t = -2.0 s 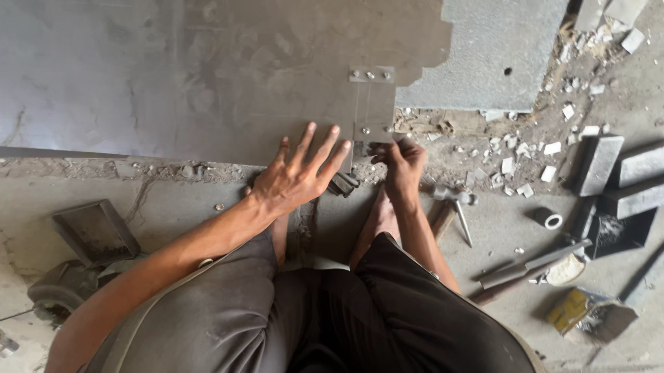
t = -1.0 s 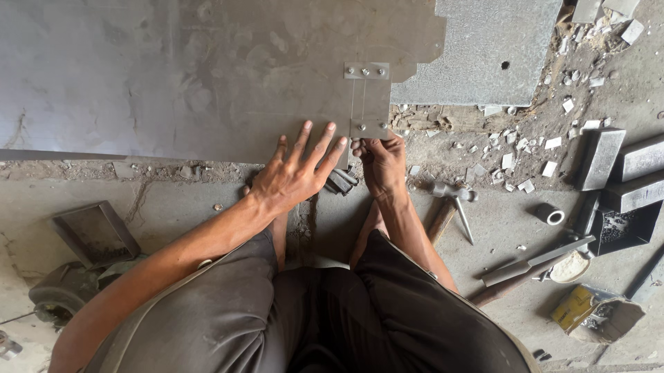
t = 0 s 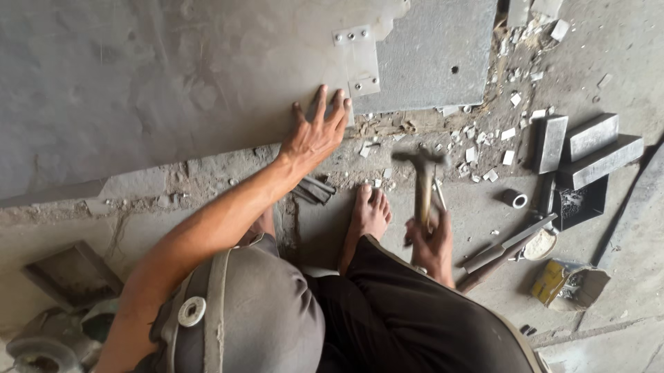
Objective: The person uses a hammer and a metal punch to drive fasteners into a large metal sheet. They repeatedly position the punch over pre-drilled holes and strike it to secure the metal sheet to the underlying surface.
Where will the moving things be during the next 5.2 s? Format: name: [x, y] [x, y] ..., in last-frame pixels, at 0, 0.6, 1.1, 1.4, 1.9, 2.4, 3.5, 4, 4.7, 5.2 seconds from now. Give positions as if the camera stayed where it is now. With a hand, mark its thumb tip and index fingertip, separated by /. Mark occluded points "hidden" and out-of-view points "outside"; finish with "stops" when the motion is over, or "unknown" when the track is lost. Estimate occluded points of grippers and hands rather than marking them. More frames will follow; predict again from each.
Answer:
large notched metal sheet with riveted plates: [182, 78] [173, 66] [173, 66] [173, 66] [173, 66] [166, 54] [212, 35] [385, 3] [352, 24] [312, 1]
ball-peen hammer with wooden handle: [423, 186] [377, 92] [373, 44] [373, 40] [379, 91] [386, 54] [414, 191] stops
pointed steel punch: [440, 197] [440, 197] [440, 197] [440, 197] [440, 197] [440, 197] hidden hidden [501, 135] outside
left hand: [331, 128]/[346, 100] [331, 120]/[344, 94] [329, 118]/[345, 93] [324, 119]/[345, 95] [324, 118]/[341, 92] [316, 120]/[341, 95] [167, 163]/[165, 169] [257, 147]/[294, 105] [248, 171]/[266, 146] [321, 177]/[333, 122]
right hand: [412, 226]/[430, 202] [389, 141]/[397, 117] [388, 98]/[399, 69] [385, 95]/[394, 64] [384, 138]/[397, 110] [389, 110]/[403, 84] [431, 99]/[426, 98] [455, 188]/[468, 184] [541, 129]/[545, 125] outside

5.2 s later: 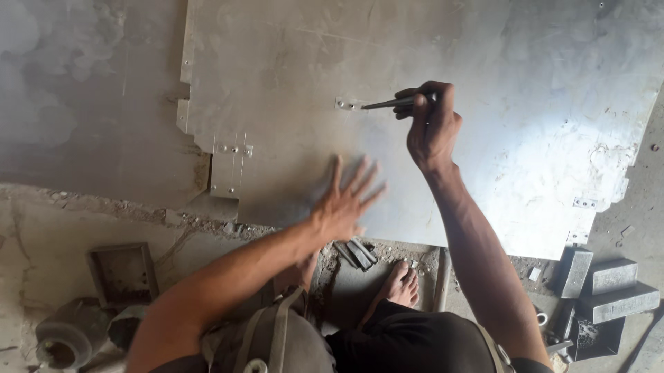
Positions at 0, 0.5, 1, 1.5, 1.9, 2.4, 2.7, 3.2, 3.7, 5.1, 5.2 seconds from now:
large notched metal sheet with riveted plates: [417, 119] [417, 119] [417, 119] [417, 119] [417, 119] [417, 119] [417, 119] [411, 176] [437, 167] [433, 174] [432, 181]
ball-peen hammer with wooden handle: [443, 275] [443, 275] [443, 275] [443, 275] [443, 275] [443, 275] [443, 275] [443, 275] [453, 317] [467, 290] [470, 290]
pointed steel punch: [397, 103] [389, 90] [377, 120] [367, 145] [367, 136] [367, 125] [410, 218] [450, 305] [451, 329] stops
left hand: [359, 237]/[385, 192] [358, 245]/[382, 224] [350, 251]/[375, 231] [348, 253]/[371, 235] [355, 259]/[375, 239] [346, 240]/[372, 225] [337, 224]/[365, 216] [321, 245]/[349, 218] [345, 240]/[379, 222] [327, 227]/[359, 200] [330, 230]/[357, 203]
right hand: [420, 92]/[422, 92] [412, 78]/[414, 78] [326, 118]/[320, 110] [389, 141]/[392, 147] [318, 76]/[326, 66] [371, 142]/[367, 134] [477, 283]/[475, 292] [437, 300]/[449, 290] [428, 333]/[433, 319] [429, 304]/[453, 298] [427, 303]/[450, 298]

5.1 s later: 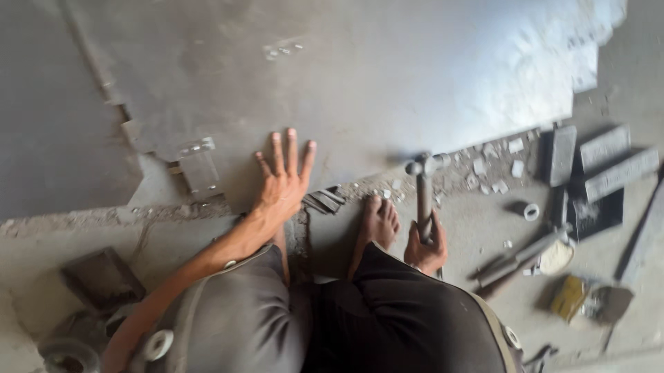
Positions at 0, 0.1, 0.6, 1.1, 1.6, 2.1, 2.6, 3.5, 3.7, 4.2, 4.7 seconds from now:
large notched metal sheet with riveted plates: [342, 81] [348, 90] [378, 87] [383, 84] [346, 67] [358, 100] [344, 68] [327, 27] [350, 30] [396, 98] [437, 96]
ball-peen hammer with wooden handle: [424, 197] [433, 196] [455, 211] [426, 217] stops
pointed steel punch: [442, 242] [442, 242] [442, 242] [442, 242] [444, 224] [419, 205] [362, 30] [308, 16] [315, 62] [466, 213] [459, 250]
left hand: [288, 179]/[309, 142] [292, 181]/[308, 145] [296, 180]/[309, 139] [305, 174]/[317, 155] [315, 175]/[326, 151] [277, 166]/[300, 142] [327, 221]/[324, 211] [323, 222]/[326, 206] [323, 217]/[326, 201] [295, 194]/[316, 173] [319, 197]/[329, 186]
right hand: [413, 224]/[434, 211] [412, 224]/[432, 213] [407, 237]/[421, 228] [466, 214]/[474, 213] [429, 241]/[437, 237] [421, 202]/[426, 199] [369, 31]/[377, 25] [314, 8]/[320, 11] [336, 95]/[327, 89] [451, 211]/[452, 206] [370, 153]/[369, 140]

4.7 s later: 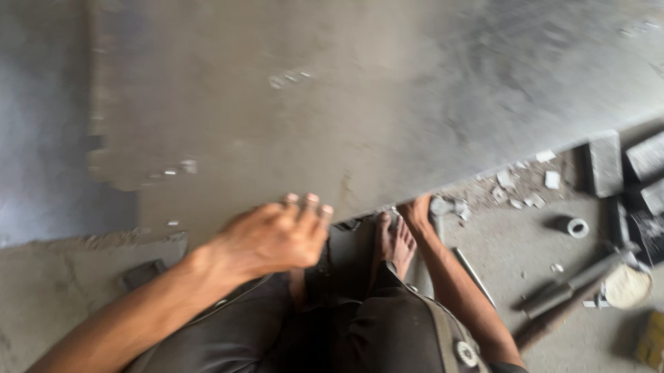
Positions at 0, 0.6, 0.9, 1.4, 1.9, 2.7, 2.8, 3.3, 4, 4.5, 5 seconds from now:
large notched metal sheet with riveted plates: [353, 98] [356, 96] [358, 98] [359, 103] [340, 126] [366, 118] [367, 118] [355, 115] [353, 113] [362, 109] [364, 108]
pointed steel punch: [474, 276] [474, 276] [474, 276] [474, 276] [494, 267] [449, 117] [377, 79] [314, 33] [290, 35] [289, 44] [314, 53]
left hand: [309, 213]/[319, 202] [334, 236]/[339, 223] [332, 238]/[338, 227] [334, 241]/[339, 229] [314, 244]/[327, 230] [341, 244]/[338, 234] [342, 246]/[338, 236] [342, 242]/[337, 235] [341, 239]/[336, 229] [340, 241]/[330, 231] [337, 241]/[330, 231]
right hand: [390, 184]/[388, 171] [346, 160]/[343, 149] [344, 157]/[342, 147] [346, 162]/[345, 154] [431, 258]/[433, 253] [509, 123]/[529, 111] [441, 75]/[437, 80] [374, 28]/[368, 52] [332, 47]/[338, 59] [289, 50]/[284, 47] [336, 83]/[336, 88]

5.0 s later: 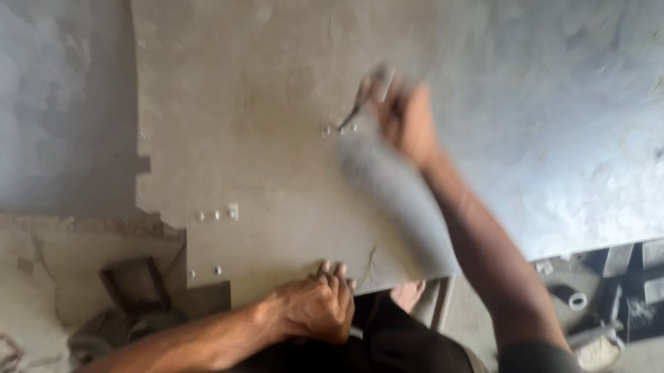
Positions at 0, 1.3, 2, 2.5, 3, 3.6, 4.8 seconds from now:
large notched metal sheet with riveted plates: [397, 140] [409, 169] [409, 159] [415, 162] [414, 168] [413, 167] [431, 171]
pointed steel punch: [365, 102] hidden outside stops
left hand: [346, 285]/[340, 273] [337, 304]/[336, 293] [362, 305]/[354, 296] [365, 310]/[358, 300] [364, 314]/[355, 304] [363, 315]/[355, 304] [357, 316]/[357, 303]
right hand: [371, 109]/[370, 114] [501, 302]/[503, 290] [382, 201]/[387, 181] [379, 191]/[382, 174] [380, 187]/[382, 172] [379, 186]/[380, 174] [400, 237]/[399, 232]

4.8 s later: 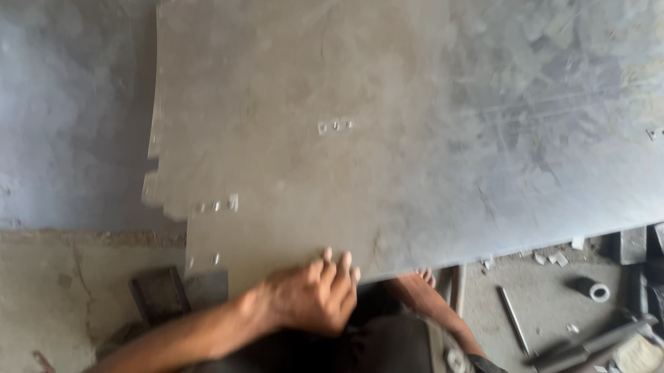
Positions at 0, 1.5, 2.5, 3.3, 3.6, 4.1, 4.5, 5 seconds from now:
large notched metal sheet with riveted plates: [399, 135] [406, 88] [398, 89] [404, 79] [403, 81] [421, 96] stops
pointed steel punch: [514, 320] [464, 299] [380, 188] [309, 107] [307, 110] [297, 129] [286, 152] [294, 149]
left hand: [344, 273]/[344, 261] [271, 142]/[272, 143] [320, 142]/[320, 145] [317, 141]/[317, 146] [317, 143]/[306, 157] [364, 188]/[340, 132] [358, 187]/[327, 120] [361, 193]/[335, 127]
right hand: [390, 238]/[389, 233] [491, 292]/[499, 292] [517, 216]/[521, 215] [399, 128]/[400, 128] [381, 127]/[382, 127] [334, 139]/[332, 131] [397, 181]/[393, 179] [354, 203]/[346, 191]

